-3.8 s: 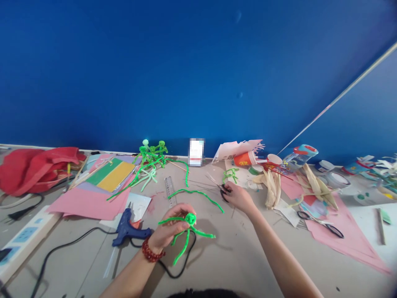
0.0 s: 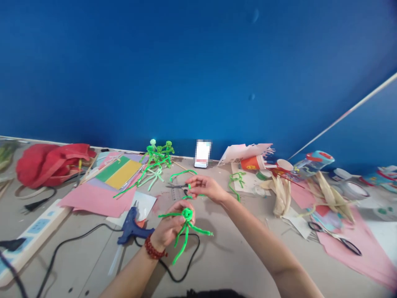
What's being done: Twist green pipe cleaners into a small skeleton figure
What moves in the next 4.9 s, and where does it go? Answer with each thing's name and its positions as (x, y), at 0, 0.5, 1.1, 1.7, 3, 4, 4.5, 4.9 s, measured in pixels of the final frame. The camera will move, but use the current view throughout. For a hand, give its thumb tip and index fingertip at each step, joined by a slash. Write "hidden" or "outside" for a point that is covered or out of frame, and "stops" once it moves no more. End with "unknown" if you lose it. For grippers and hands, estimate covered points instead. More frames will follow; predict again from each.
green pipe cleaner skeleton figure: (187, 219) (199, 222) (201, 222) (202, 223) (200, 220) stops
left hand: (185, 219)/(189, 212) (199, 221)/(202, 214) (201, 224)/(205, 216) (204, 224)/(206, 217) (200, 220)/(201, 213) stops
right hand: (190, 192)/(187, 185) (213, 208)/(213, 206) (206, 210)/(206, 211) (208, 210)/(203, 213) (212, 215)/(211, 216) (211, 219)/(202, 219) (209, 221)/(203, 222) (209, 221)/(202, 223)

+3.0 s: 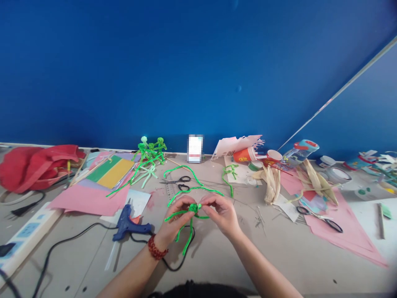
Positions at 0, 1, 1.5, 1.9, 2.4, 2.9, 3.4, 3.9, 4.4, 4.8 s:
right hand: (203, 206)/(203, 207) (202, 210)/(194, 210) (201, 212)/(195, 213) (201, 212)/(194, 214) (201, 211)/(195, 214) (202, 210)/(196, 213) (203, 210)/(199, 208) (199, 208)/(196, 208) (198, 208)/(194, 206) (198, 212)/(191, 209)

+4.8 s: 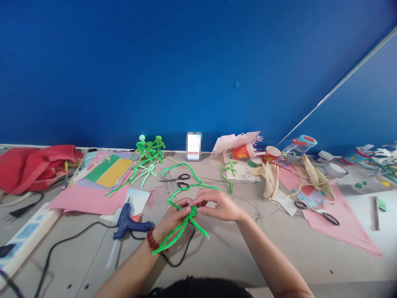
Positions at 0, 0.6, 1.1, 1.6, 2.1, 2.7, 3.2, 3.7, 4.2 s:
right hand: (197, 209)/(190, 206) (199, 211)/(192, 209) (202, 204)/(194, 204) (198, 205)/(197, 203) (197, 206)/(190, 203) (197, 212)/(193, 211) (195, 212)/(196, 210) stops

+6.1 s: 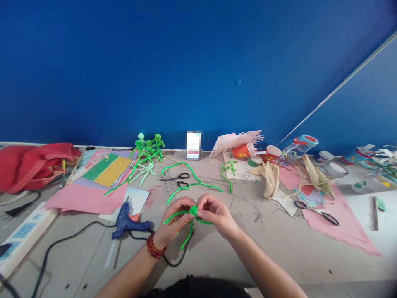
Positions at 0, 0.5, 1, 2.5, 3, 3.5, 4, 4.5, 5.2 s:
green pipe cleaner skeleton figure: (193, 214) (194, 214) (193, 214) (194, 215) (193, 213) (191, 209) (192, 205) stops
left hand: (193, 216)/(195, 209) (192, 217)/(195, 210) (192, 216)/(194, 208) (192, 217)/(194, 209) (190, 213)/(191, 205) (190, 209)/(191, 203) (192, 206)/(190, 195) (194, 207)/(192, 199) (193, 207)/(192, 198)
right hand: (199, 213)/(201, 210) (200, 213)/(202, 210) (198, 213)/(201, 210) (197, 214)/(200, 211) (196, 215)/(195, 207) (208, 203)/(202, 198) (199, 216)/(200, 206) (200, 207)/(200, 199) (204, 200)/(201, 195)

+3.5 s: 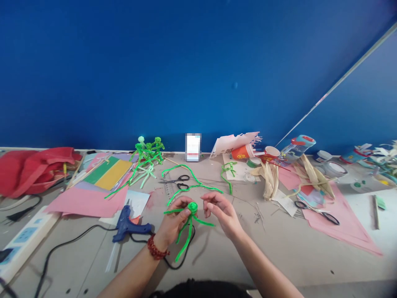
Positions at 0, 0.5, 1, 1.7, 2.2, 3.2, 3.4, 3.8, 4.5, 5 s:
green pipe cleaner skeleton figure: (192, 211) (192, 207) (194, 206) (194, 205) (192, 203) (197, 203) (196, 202) (196, 202) (193, 206) (196, 202)
right hand: (208, 204)/(202, 200) (199, 218)/(200, 207) (200, 208)/(200, 200) (204, 202)/(201, 197) (197, 211)/(197, 203) (200, 206)/(200, 209) (200, 206)/(201, 209) (199, 207)/(200, 211) (197, 210)/(198, 213) (200, 205)/(199, 207)

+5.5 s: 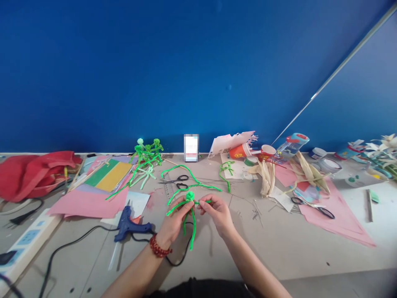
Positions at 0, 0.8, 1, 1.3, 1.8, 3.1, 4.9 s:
green pipe cleaner skeleton figure: (190, 200) (183, 197) (174, 192) (160, 186) (166, 189) (183, 195) hidden
long green pipe cleaner: (194, 186) (194, 186) (194, 186) (194, 186) (201, 186) (210, 200) (201, 211)
left hand: (193, 202)/(192, 204) (186, 198)/(186, 202) (180, 193)/(180, 197) (166, 188)/(166, 190) (169, 192)/(168, 191) (185, 197)/(185, 198) unknown
right hand: (200, 201)/(200, 203) (193, 215)/(194, 225) (194, 214)/(194, 226) (194, 199)/(192, 203) (179, 194)/(179, 198) (193, 195)/(192, 198) (189, 203)/(183, 199)

